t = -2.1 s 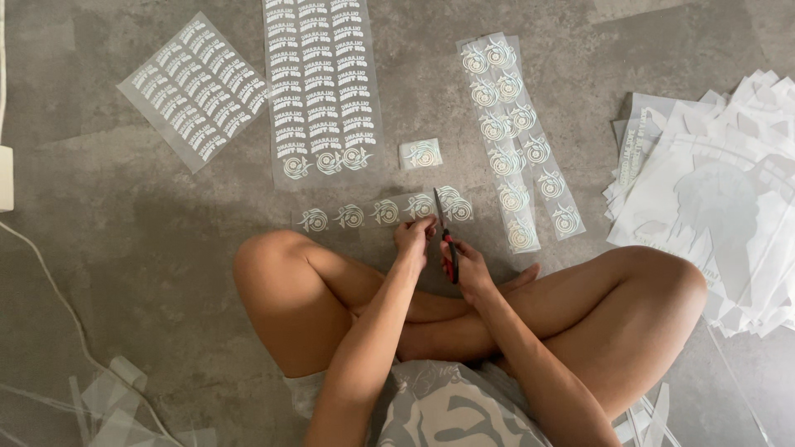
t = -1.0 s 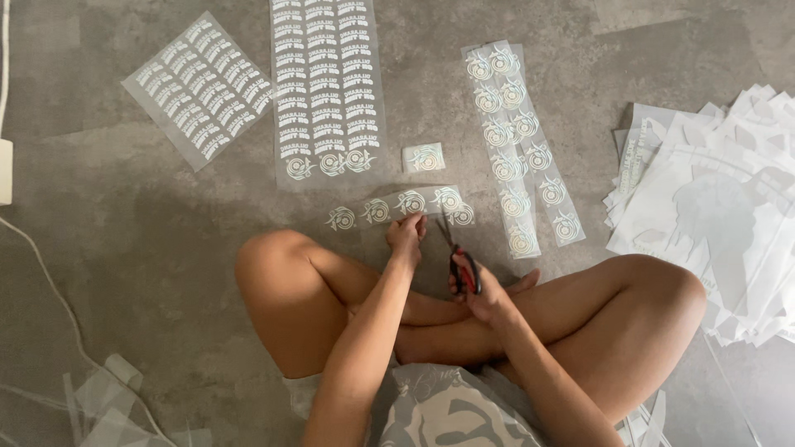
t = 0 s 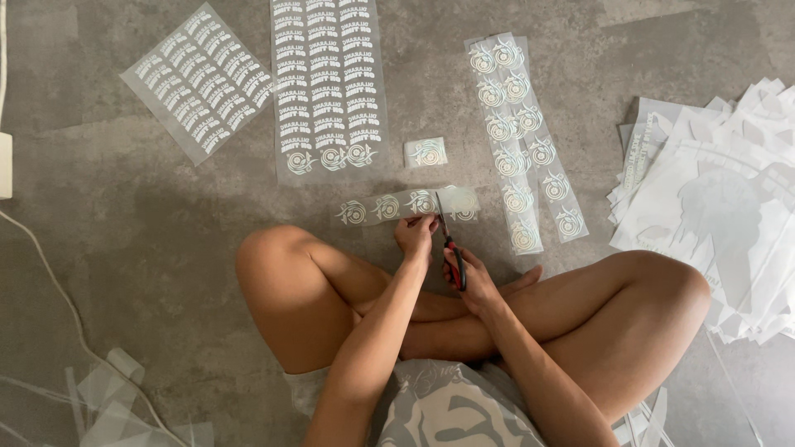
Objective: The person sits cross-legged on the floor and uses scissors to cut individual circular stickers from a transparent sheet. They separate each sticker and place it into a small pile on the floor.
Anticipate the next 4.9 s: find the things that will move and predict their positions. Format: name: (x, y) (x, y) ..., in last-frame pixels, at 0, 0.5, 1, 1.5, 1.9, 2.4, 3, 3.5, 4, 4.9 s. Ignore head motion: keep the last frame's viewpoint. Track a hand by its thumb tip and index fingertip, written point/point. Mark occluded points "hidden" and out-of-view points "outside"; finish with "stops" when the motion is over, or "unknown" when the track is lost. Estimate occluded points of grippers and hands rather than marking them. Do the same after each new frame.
red and black scissors: (448, 243) (448, 245) (448, 240) (459, 222) (482, 197) (450, 256) (448, 244) (448, 246) (448, 240) (487, 208)
short clear strip of round stickers: (404, 205) (404, 204) (390, 209) (393, 216) (414, 209) (406, 195) (417, 204) (417, 202) (402, 212) (433, 205)
left hand: (433, 212)/(422, 215) (431, 211)/(419, 214) (436, 216)/(424, 219) (433, 222)/(427, 226) (422, 217)/(419, 223) (422, 199)/(418, 206) (432, 206)/(426, 215) (431, 209)/(428, 217) (435, 216)/(431, 224) (426, 212)/(419, 217)
right hand: (446, 250)/(444, 254) (445, 251)/(443, 255) (444, 245)/(442, 250) (445, 226)/(455, 223) (468, 211)/(484, 198) (447, 260)/(446, 267) (446, 249)/(443, 253) (445, 251)/(444, 254) (444, 247)/(443, 250) (475, 220)/(488, 211)

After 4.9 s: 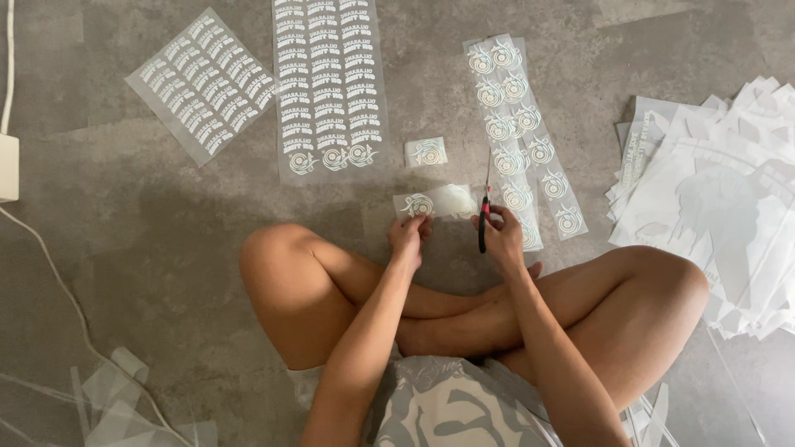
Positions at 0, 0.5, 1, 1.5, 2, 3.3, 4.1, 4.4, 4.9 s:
red and black scissors: (486, 205) (451, 242) (452, 236) (451, 237) (454, 236) (491, 212) (497, 204) (498, 204) (489, 202)
short clear strip of round stickers: (432, 204) (419, 187) (430, 194) (414, 192) (420, 197) hidden hidden hidden hidden
small bunch of cut round stickers: (460, 205) (460, 205) (460, 205) (460, 205) (460, 205) (459, 198) (468, 204) (467, 203) (438, 142)
left hand: (425, 211)/(419, 216) (418, 197)/(406, 198) (429, 205)/(418, 207) (424, 201)/(412, 201) (433, 205)/(421, 204) (462, 218)/(417, 189) (456, 218)/(459, 201) (458, 220)/(464, 206) (416, 157)/(427, 138)
right hand: (474, 217)/(487, 209) (448, 249)/(446, 252) (451, 243)/(447, 245) (449, 244)/(446, 246) (450, 241)/(448, 245) (486, 217)/(485, 215) (492, 207)/(490, 209) (491, 206)/(489, 208) (482, 206)/(480, 207)

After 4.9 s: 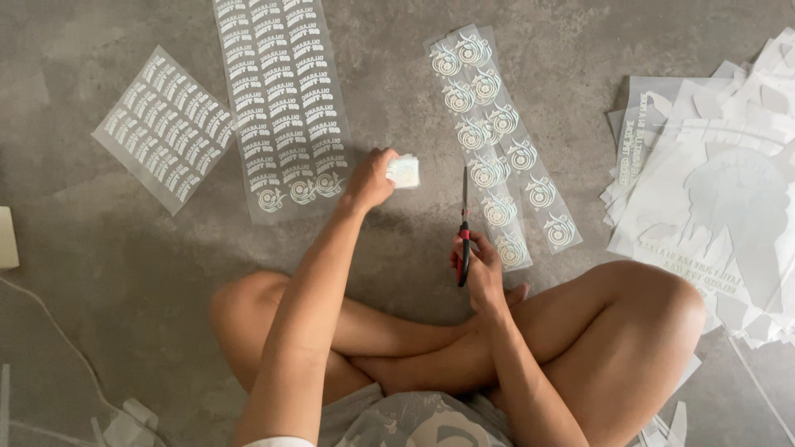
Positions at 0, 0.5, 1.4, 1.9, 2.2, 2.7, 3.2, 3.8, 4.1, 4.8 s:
red and black scissors: (465, 231) (456, 231) (453, 231) (518, 222) (554, 221) (537, 213) (482, 174) (458, 174) (435, 208) (461, 242)
long clear strip of round stickers: (514, 139) (514, 139) (514, 139) (514, 139) (510, 143) (521, 97) (430, 184) (340, 210) (319, 231) (324, 240)
left hand: (388, 182)/(398, 160) (424, 174)/(372, 147) (397, 191)/(404, 161) (503, 192)/(505, 160) (529, 197)/(547, 181) (536, 100)/(534, 93) (406, 196)/(416, 169) (264, 227)/(262, 226) (306, 242)/(310, 241) (400, 234)/(399, 236)
right hand: (457, 238)/(457, 236) (447, 238)/(448, 236) (445, 238)/(449, 235) (502, 224)/(509, 218) (535, 223)/(545, 215) (526, 215)/(521, 213) (467, 189)/(469, 172) (427, 197)/(449, 174) (414, 226)/(436, 209) (450, 245)/(458, 243)

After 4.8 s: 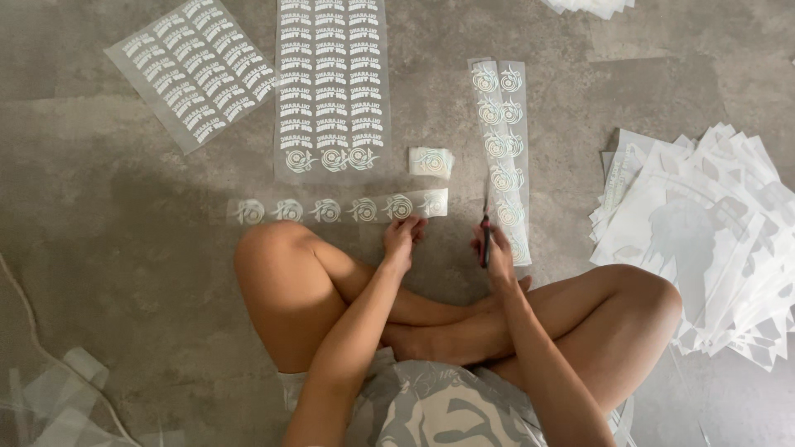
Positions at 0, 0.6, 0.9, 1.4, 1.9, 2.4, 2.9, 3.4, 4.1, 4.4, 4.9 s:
red and black scissors: (484, 226) (439, 261) (436, 257) (436, 256) (435, 257) (443, 241) (474, 215) (441, 267) (434, 262) stops
long clear strip of round stickers: (342, 209) (344, 220) (347, 219) (350, 220) (351, 221) (339, 222) (364, 218) (362, 222) (371, 224) (371, 225) (355, 230)
left hand: (418, 216)/(416, 218) (418, 215)/(416, 219) (416, 215)/(419, 219) (420, 218)/(422, 223) (422, 221)/(423, 226) (425, 226)/(427, 232) (418, 225)/(417, 230) (409, 218)/(413, 223) (421, 222)/(423, 229) stops
right hand: (476, 226)/(478, 228) (436, 266)/(431, 269) (433, 263)/(429, 264) (432, 260)/(428, 262) (430, 259)/(428, 262) (433, 243)/(435, 243) (460, 224)/(472, 216) (438, 272)/(435, 273) (431, 269)/(426, 269) stops

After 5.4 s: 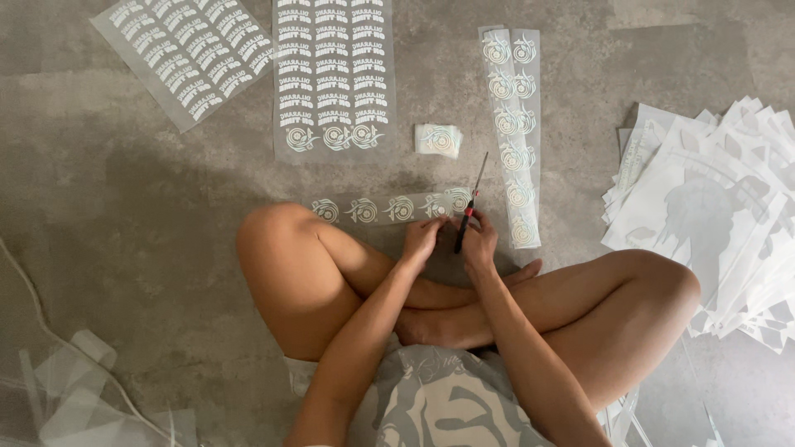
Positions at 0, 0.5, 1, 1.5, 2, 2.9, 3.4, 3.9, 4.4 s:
red and black scissors: (470, 210) (489, 210) (454, 226) (453, 224) (451, 223) (483, 206) (468, 228) (449, 226) (448, 227)
long clear strip of round stickers: (380, 210) (391, 189) (403, 177) (404, 181) (397, 183) (410, 198) (395, 177) (410, 183) (396, 187)
left hand: (449, 216)/(450, 224) (428, 195)/(429, 197) (434, 180)/(435, 185) (438, 185)/(438, 191) (436, 188)/(435, 195) (455, 217)/(453, 222) (410, 184)/(408, 189) (428, 188)/(424, 194) (429, 190)/(428, 195)
right hand: (450, 217)/(467, 209) (478, 210)/(483, 207) (451, 231)/(446, 232) (451, 227)/(445, 228) (447, 229)/(442, 232) (462, 216)/(479, 205) (467, 227)/(461, 234) (445, 233)/(441, 241) (443, 233)/(439, 239)

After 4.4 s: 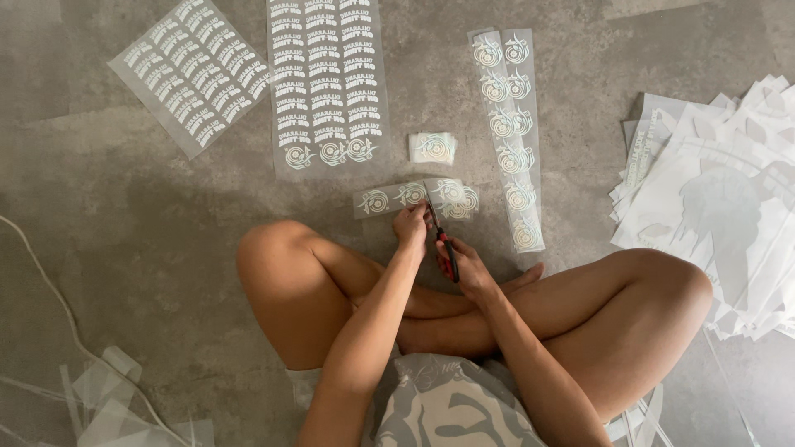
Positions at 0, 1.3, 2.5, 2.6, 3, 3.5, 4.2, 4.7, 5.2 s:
red and black scissors: (442, 236) (470, 219) (442, 238) (442, 238) (442, 236) stops
long clear strip of round stickers: (393, 199) (413, 212) (419, 199) (414, 199) (410, 195) (412, 194) (405, 193) (406, 196) (412, 206)
left hand: (425, 199)/(425, 205) (442, 219)/(442, 224) (422, 210)/(426, 213) (425, 212)/(428, 215) (413, 206)/(418, 206) (418, 206)/(422, 212) (416, 203)/(421, 208) (418, 209)/(424, 214) (431, 213)/(432, 226)
right hand: (437, 243)/(435, 249) (452, 225)/(466, 219) (438, 244)/(437, 251) (437, 243)/(437, 251) (437, 242)/(436, 249) (437, 243)/(436, 248) stops

